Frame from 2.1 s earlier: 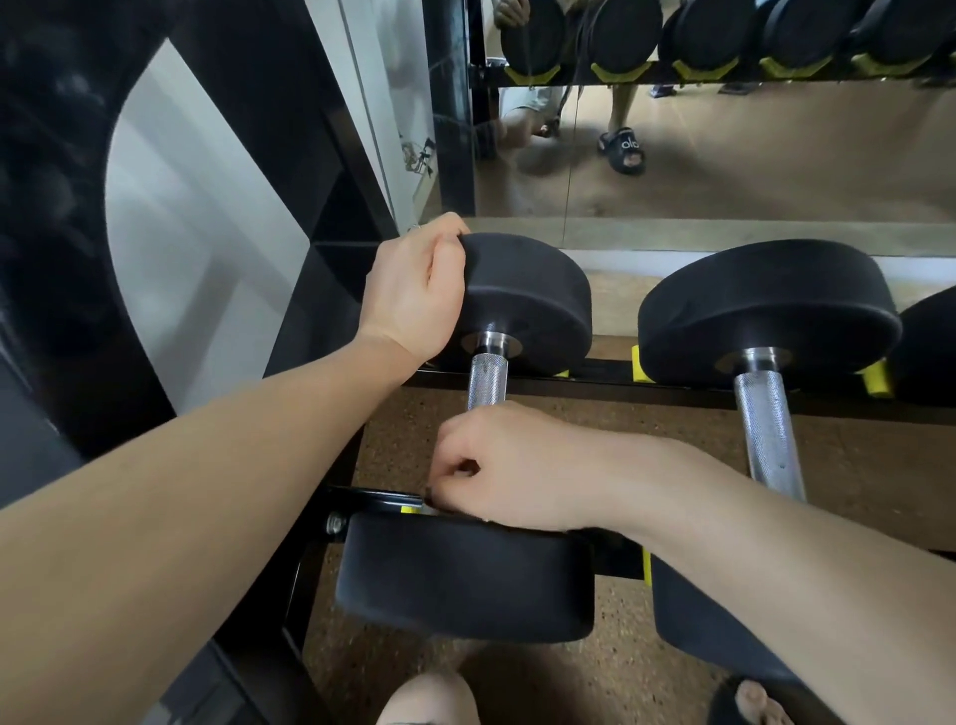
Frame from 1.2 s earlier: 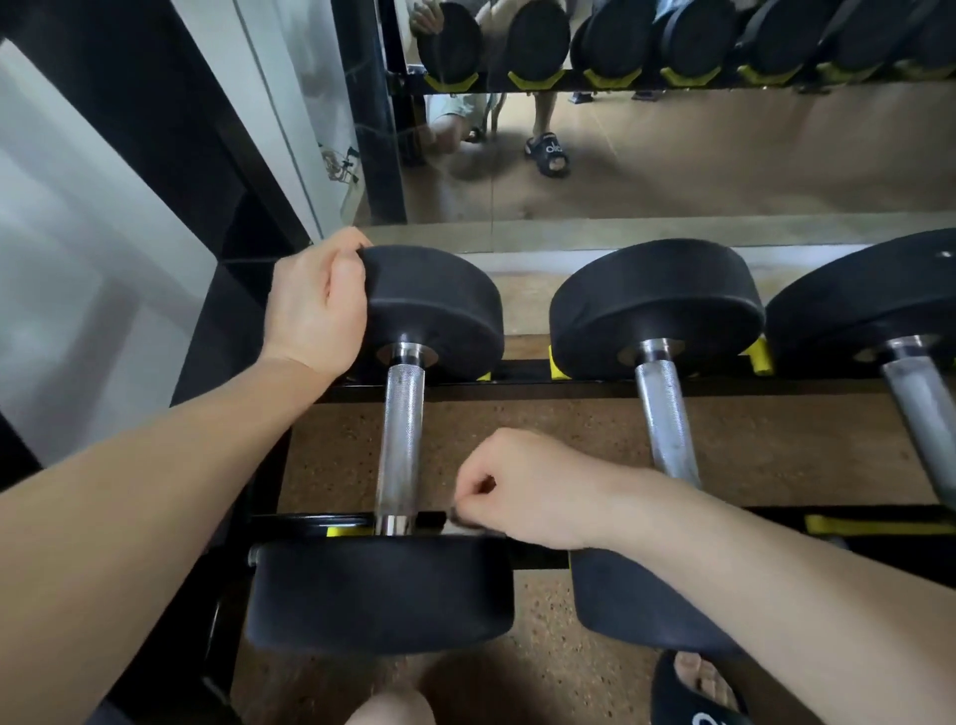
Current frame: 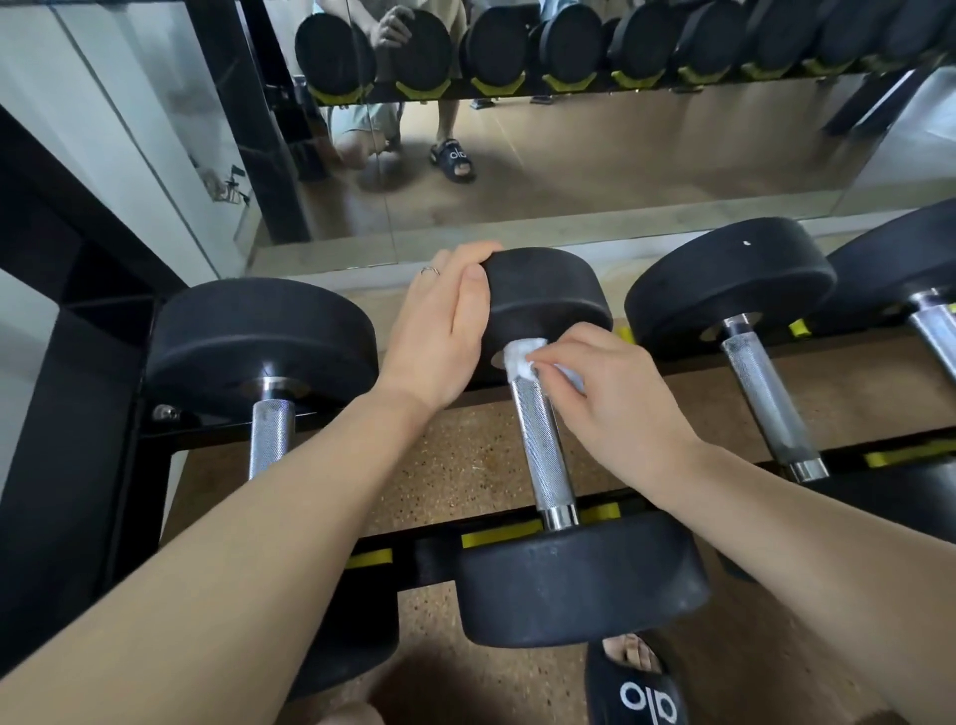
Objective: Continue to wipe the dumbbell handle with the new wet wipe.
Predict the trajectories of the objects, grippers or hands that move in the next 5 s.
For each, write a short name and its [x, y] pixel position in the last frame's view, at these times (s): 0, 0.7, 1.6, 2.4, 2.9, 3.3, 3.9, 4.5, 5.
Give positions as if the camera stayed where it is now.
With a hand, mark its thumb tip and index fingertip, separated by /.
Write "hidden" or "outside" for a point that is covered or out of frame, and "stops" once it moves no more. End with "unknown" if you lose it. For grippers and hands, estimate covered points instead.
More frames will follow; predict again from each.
white wet wipe: [527, 359] [519, 372] [573, 456] [521, 516] [524, 512] [598, 474] [554, 454] [633, 379] [749, 346]
left hand: [466, 268]/[494, 254] [464, 264]/[497, 258] [469, 263]/[490, 274] [468, 262]/[485, 277] [466, 262]/[483, 281] [466, 261]/[484, 279] [470, 264]/[482, 281] [459, 262]/[472, 277] [486, 258]/[488, 283]
right hand: [551, 364]/[538, 364] [516, 378]/[507, 358] [546, 414]/[591, 448] [510, 505]/[544, 522] [534, 492]/[564, 506] [595, 461]/[613, 476] [543, 439]/[569, 446] [634, 360]/[662, 381] [769, 341]/[791, 348]

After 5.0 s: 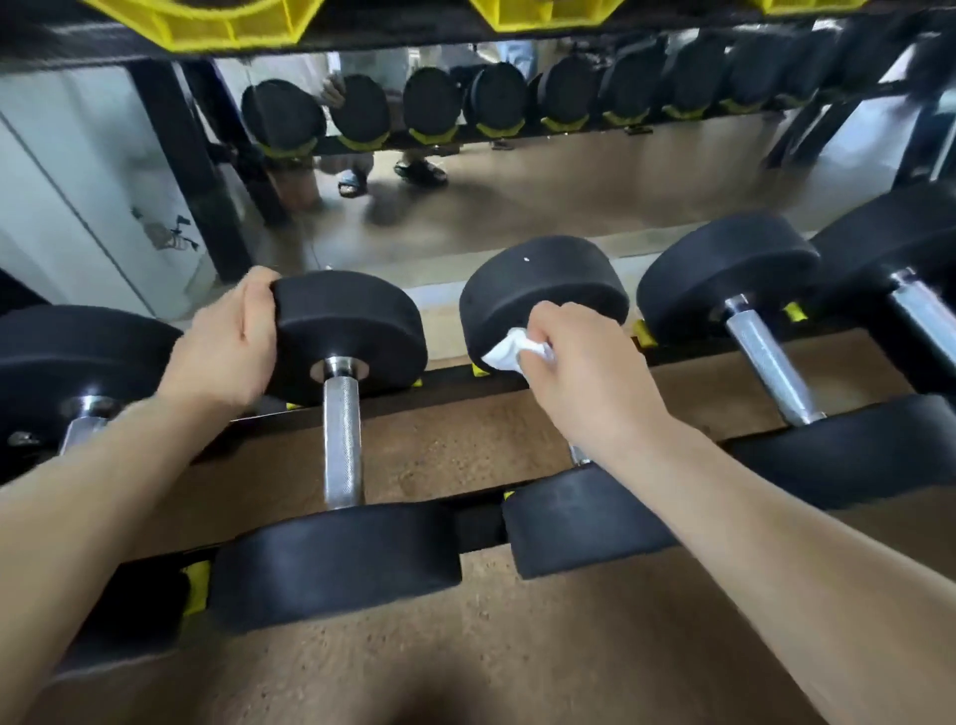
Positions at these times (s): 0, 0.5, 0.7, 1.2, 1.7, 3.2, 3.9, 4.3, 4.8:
white wet wipe: [512, 350] [525, 361] [525, 368] [531, 357] [520, 354] [573, 341] [575, 418] [568, 433] [621, 449]
left hand: [266, 280]/[290, 304] [540, 277]/[549, 254] [522, 290]/[530, 260] [498, 329]/[492, 274] [492, 323]/[512, 252] [507, 291]/[512, 248] [522, 300]/[510, 249] [519, 299]/[509, 251] [533, 293]/[511, 250]
right hand: [533, 345]/[545, 350] [545, 375]/[541, 324] [539, 373]/[539, 327] [545, 363]/[544, 326] [541, 343]/[530, 339] [570, 331]/[577, 363] [569, 415]/[585, 413] [556, 430]/[566, 441] [615, 447]/[648, 470]

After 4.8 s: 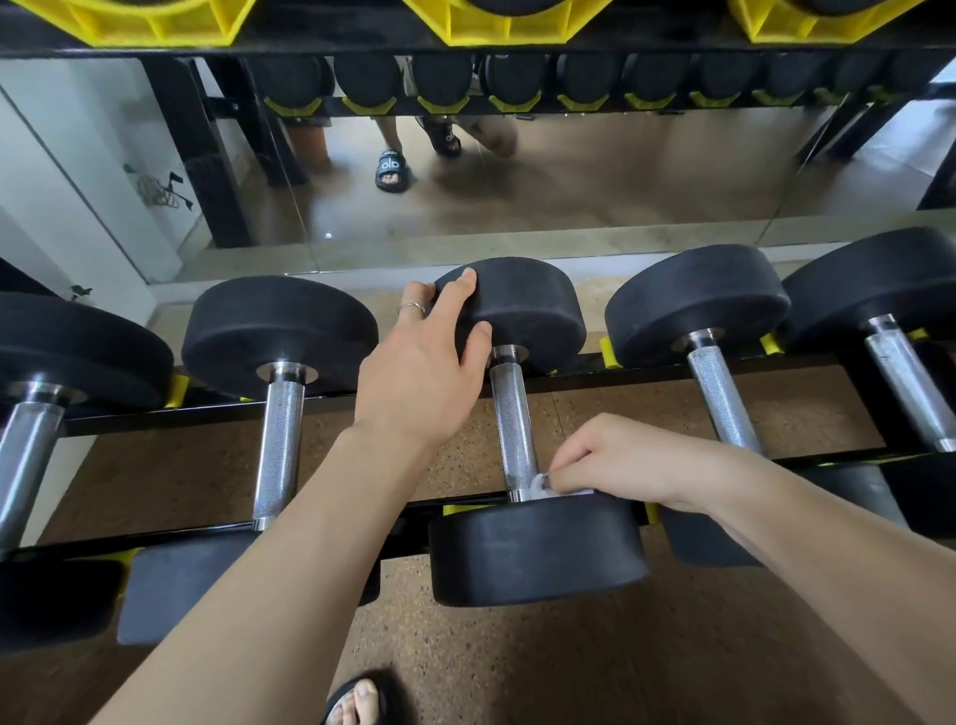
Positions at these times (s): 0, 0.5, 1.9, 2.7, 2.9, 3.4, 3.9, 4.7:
white wet wipe: [548, 486] [513, 384] [722, 348] [710, 349] [691, 358] [726, 472] [790, 463] [772, 453]
left hand: [478, 319]/[463, 270] [487, 318]/[465, 270] [699, 293]/[707, 249] [695, 294]/[703, 251] [695, 294]/[700, 251] [715, 283]/[695, 258] [727, 273]/[697, 255] [726, 270]/[699, 248]
right hand: [543, 482]/[570, 510] [511, 383]/[519, 391] [741, 354]/[752, 374] [716, 343]/[714, 354] [701, 349]/[690, 350] [730, 451]/[746, 461] [799, 460]/[821, 473] [773, 447]/[786, 456]

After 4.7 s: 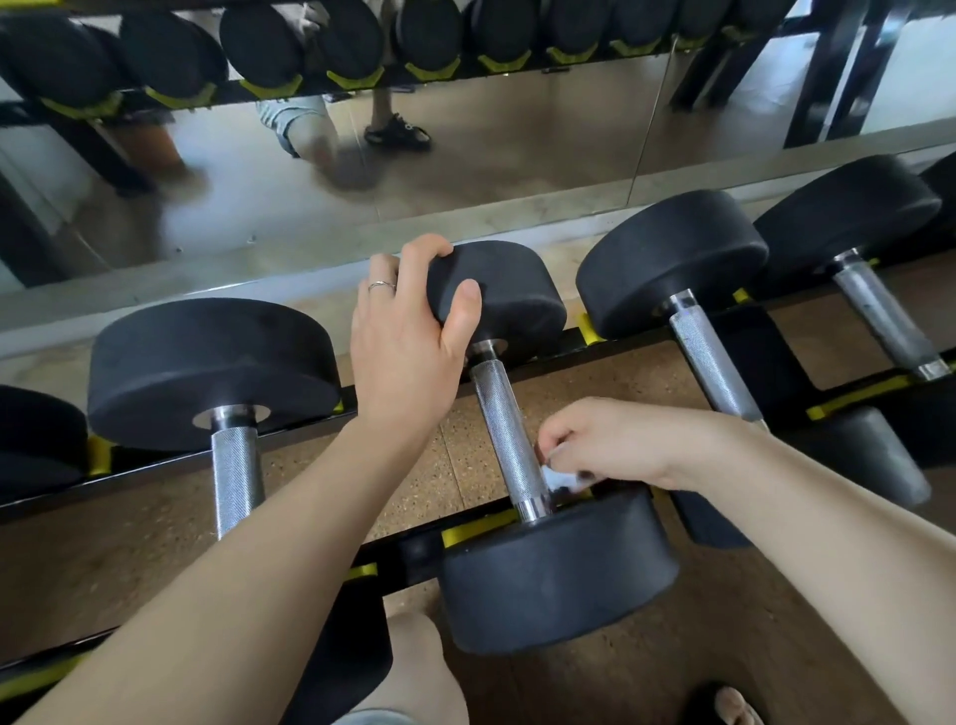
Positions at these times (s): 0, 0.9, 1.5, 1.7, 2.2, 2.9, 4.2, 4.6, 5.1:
white wet wipe: [562, 478] [503, 481] [627, 395] [687, 354] [690, 309] [716, 305] [737, 352] [763, 421] [768, 422]
left hand: [462, 278]/[443, 251] [463, 280]/[446, 251] [460, 283]/[445, 257] [456, 281]/[443, 253] [490, 261]/[468, 245] [685, 233]/[669, 193] [675, 237]/[664, 196] stops
right hand: [567, 469]/[572, 482] [503, 474]/[485, 490] [622, 370]/[627, 390] [704, 346]/[704, 357] [709, 294]/[700, 294] [728, 290]/[719, 298] [730, 346]/[734, 340] [764, 419]/[769, 426] [767, 417]/[797, 433]

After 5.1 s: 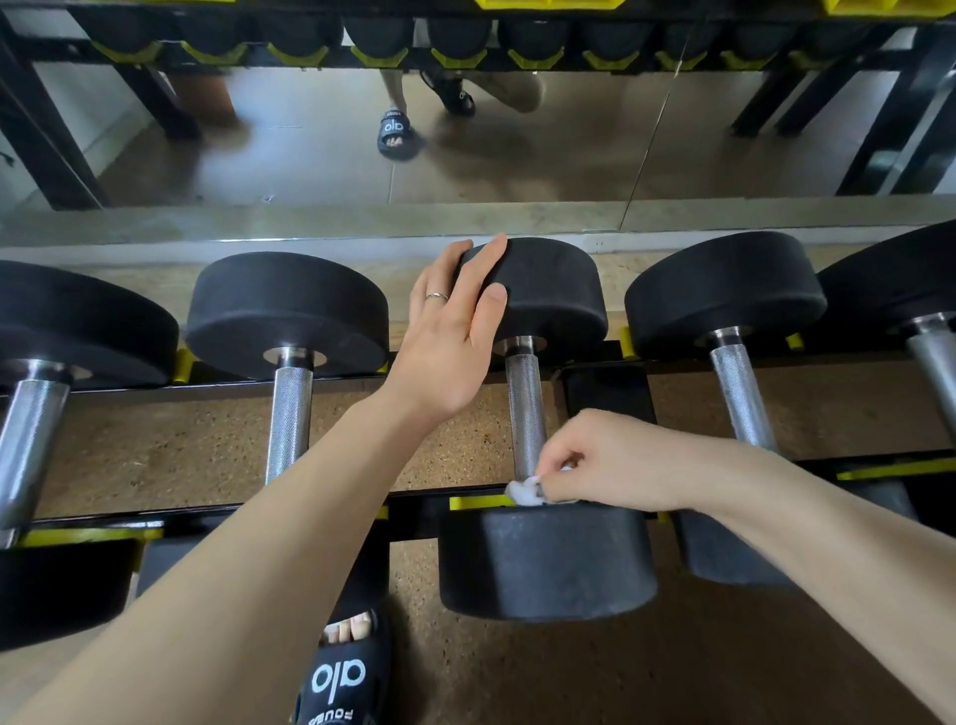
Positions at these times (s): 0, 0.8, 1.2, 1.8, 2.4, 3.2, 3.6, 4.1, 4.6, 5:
white wet wipe: [526, 490] [496, 447] [550, 407] [504, 464] [729, 340] [733, 344] [754, 357] [781, 449] [775, 458] [732, 470]
left hand: [488, 282]/[497, 237] [489, 285]/[500, 239] [490, 280]/[500, 238] [493, 281]/[502, 244] [701, 270]/[695, 199] [726, 272]/[741, 226] stops
right hand: [531, 485]/[546, 510] [505, 434]/[499, 438] [544, 397]/[540, 411] [500, 452]/[500, 474] [750, 337]/[728, 332] [769, 341]/[739, 324] [761, 368]/[745, 387] [778, 442]/[788, 451] [781, 448]/[815, 473] [760, 463]/[777, 486]

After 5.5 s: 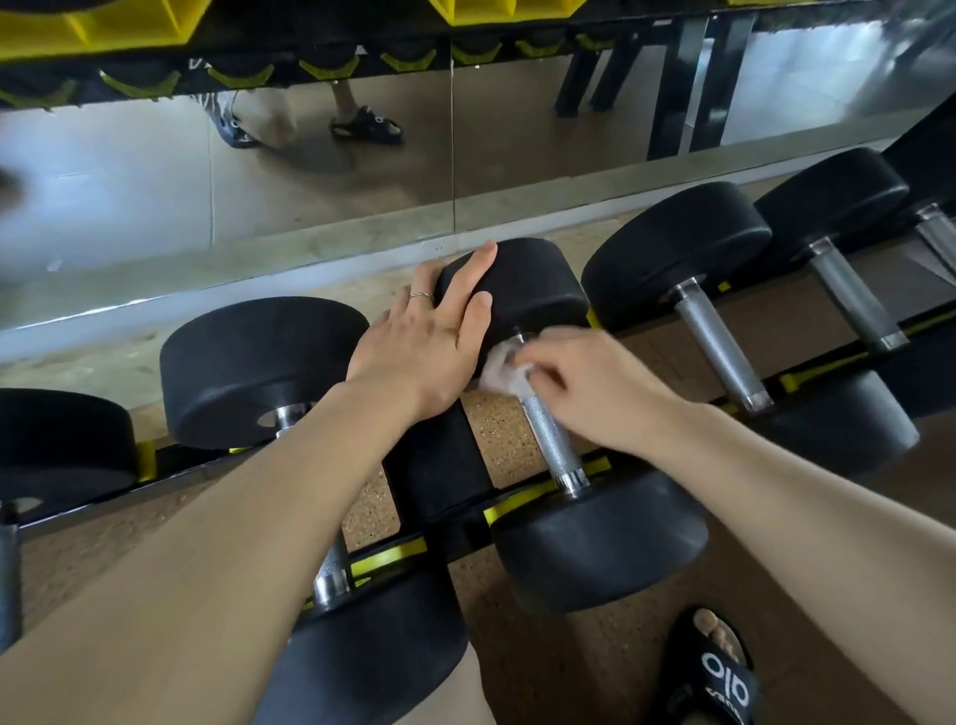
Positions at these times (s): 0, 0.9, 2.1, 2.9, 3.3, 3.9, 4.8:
white wet wipe: [505, 371] [591, 391] [717, 295] [798, 367] [747, 398] [705, 338] [758, 397]
left hand: [473, 293]/[482, 239] [516, 247]/[504, 234] [679, 202]/[661, 195] [683, 199]/[666, 187] [678, 202]/[665, 188] stops
right hand: [531, 365]/[509, 368] [627, 375]/[592, 379] [716, 311]/[727, 303] [790, 376]/[852, 385] [771, 376]/[758, 408] [729, 323]/[695, 322] [773, 383]/[747, 405]

